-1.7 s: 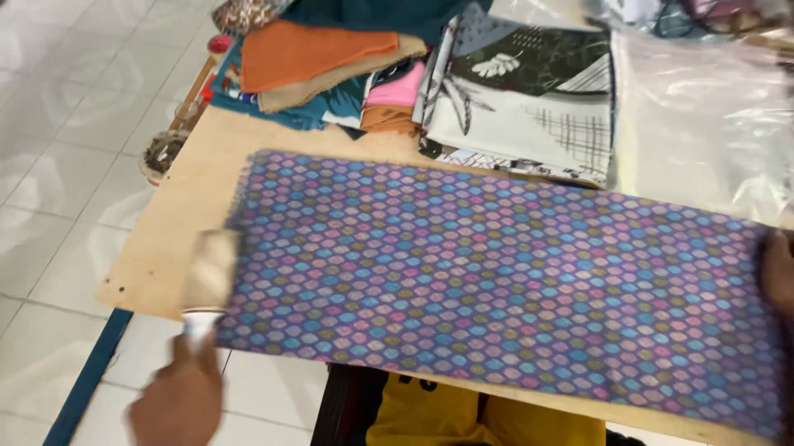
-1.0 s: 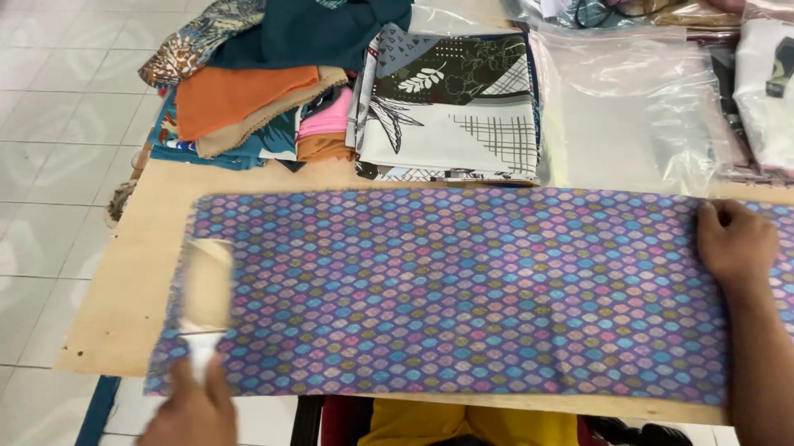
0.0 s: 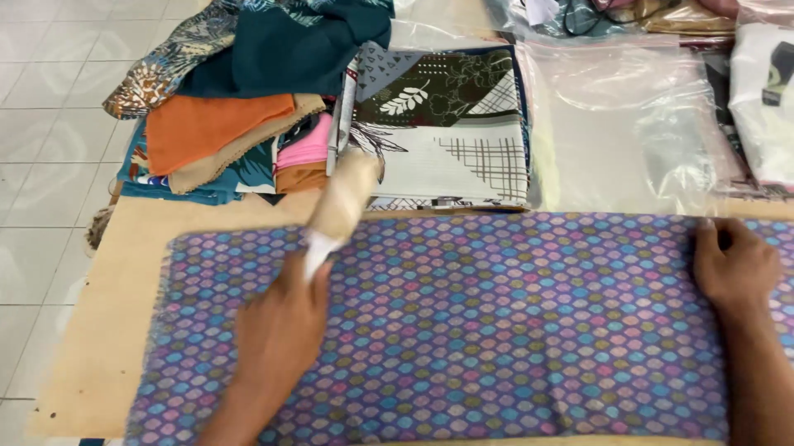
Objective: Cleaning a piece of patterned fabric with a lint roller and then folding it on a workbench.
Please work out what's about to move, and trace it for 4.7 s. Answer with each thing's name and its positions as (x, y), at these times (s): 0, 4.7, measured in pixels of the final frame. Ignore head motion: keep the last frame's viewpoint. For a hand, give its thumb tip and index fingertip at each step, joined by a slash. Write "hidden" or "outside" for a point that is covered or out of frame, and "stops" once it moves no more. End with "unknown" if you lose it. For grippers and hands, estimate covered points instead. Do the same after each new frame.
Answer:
lint roller with white handle: (335, 217) (450, 127)
left hand: (328, 271)/(305, 268) (425, 155)/(400, 128)
right hand: (706, 220)/(707, 228) (701, 216)/(706, 208)

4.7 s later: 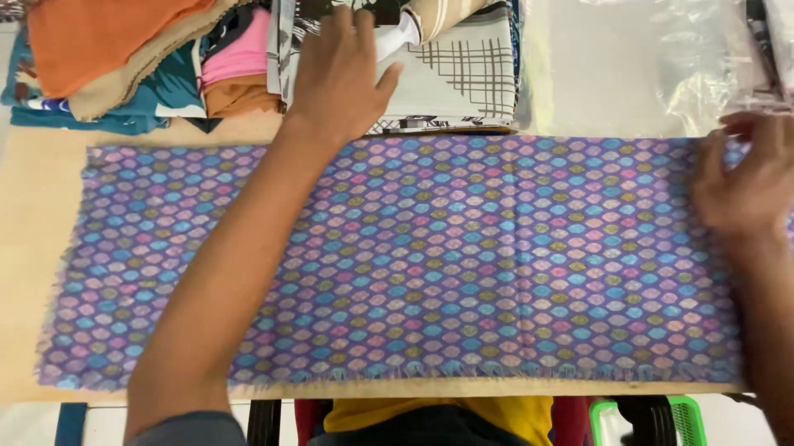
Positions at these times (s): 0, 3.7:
lint roller with white handle: (426, 19) (181, 331)
left hand: (395, 58)/(362, 20) (189, 410)/(176, 402)
right hand: (723, 132)/(730, 122) (566, 174)/(575, 192)

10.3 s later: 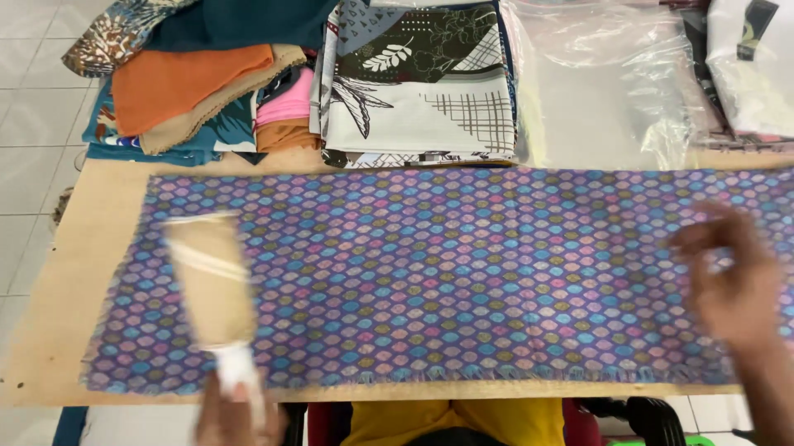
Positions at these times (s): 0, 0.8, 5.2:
lint roller with white handle: hidden (611, 349) (667, 297)
right hand: (707, 255)/(684, 235) (559, 332)/(563, 314) (788, 348)/(777, 394)

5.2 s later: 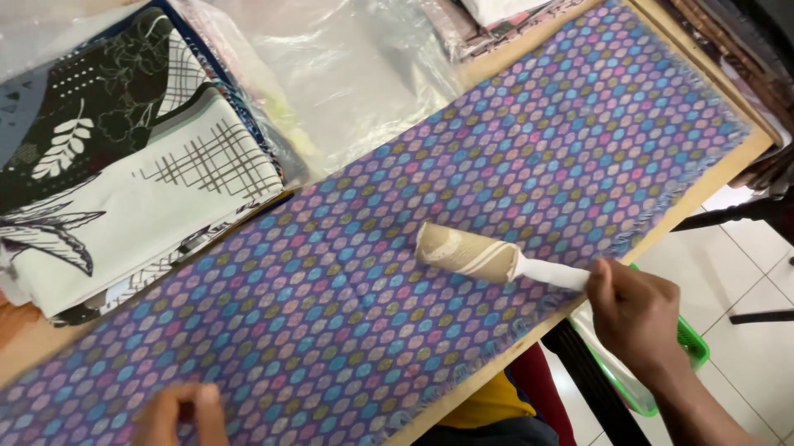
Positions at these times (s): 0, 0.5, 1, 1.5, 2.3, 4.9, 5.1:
lint roller with white handle: (494, 260) (612, 110) (567, 113) (594, 97) (588, 118) (365, 21) (365, 21)
purple patterned fabric: (378, 275) (378, 275) (378, 275) (378, 275) (378, 275) outside outside
left hand: (206, 386)/(205, 395) (150, 311)/(152, 338) (148, 316)/(149, 348) (144, 316)/(147, 350) (147, 311)/(149, 336) unknown
right hand: (598, 266)/(609, 310) (624, 161)/(671, 183) (598, 140)/(625, 150) (647, 87)/(661, 138) (659, 101)/(655, 149) outside outside

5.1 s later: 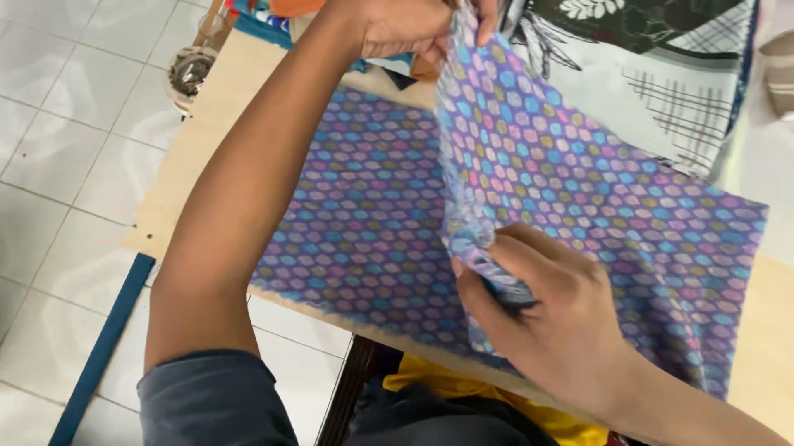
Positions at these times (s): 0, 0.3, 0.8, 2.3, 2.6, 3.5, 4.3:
purple patterned fabric: (527, 217) (456, 217) (480, 222) (690, 285) (690, 285) (601, 278) (647, 299)
left hand: (458, 27)/(476, 50) (426, 52)/(412, 61) (391, 95)/(388, 70) (505, 96)/(507, 63) outside outside/(764, 175) outside
right hand: (460, 265)/(478, 285) (353, 256)/(356, 238) (307, 246)/(290, 249) (484, 337)/(482, 338) outside/(788, 378) (708, 443)/(770, 392) (745, 435)/(763, 419)

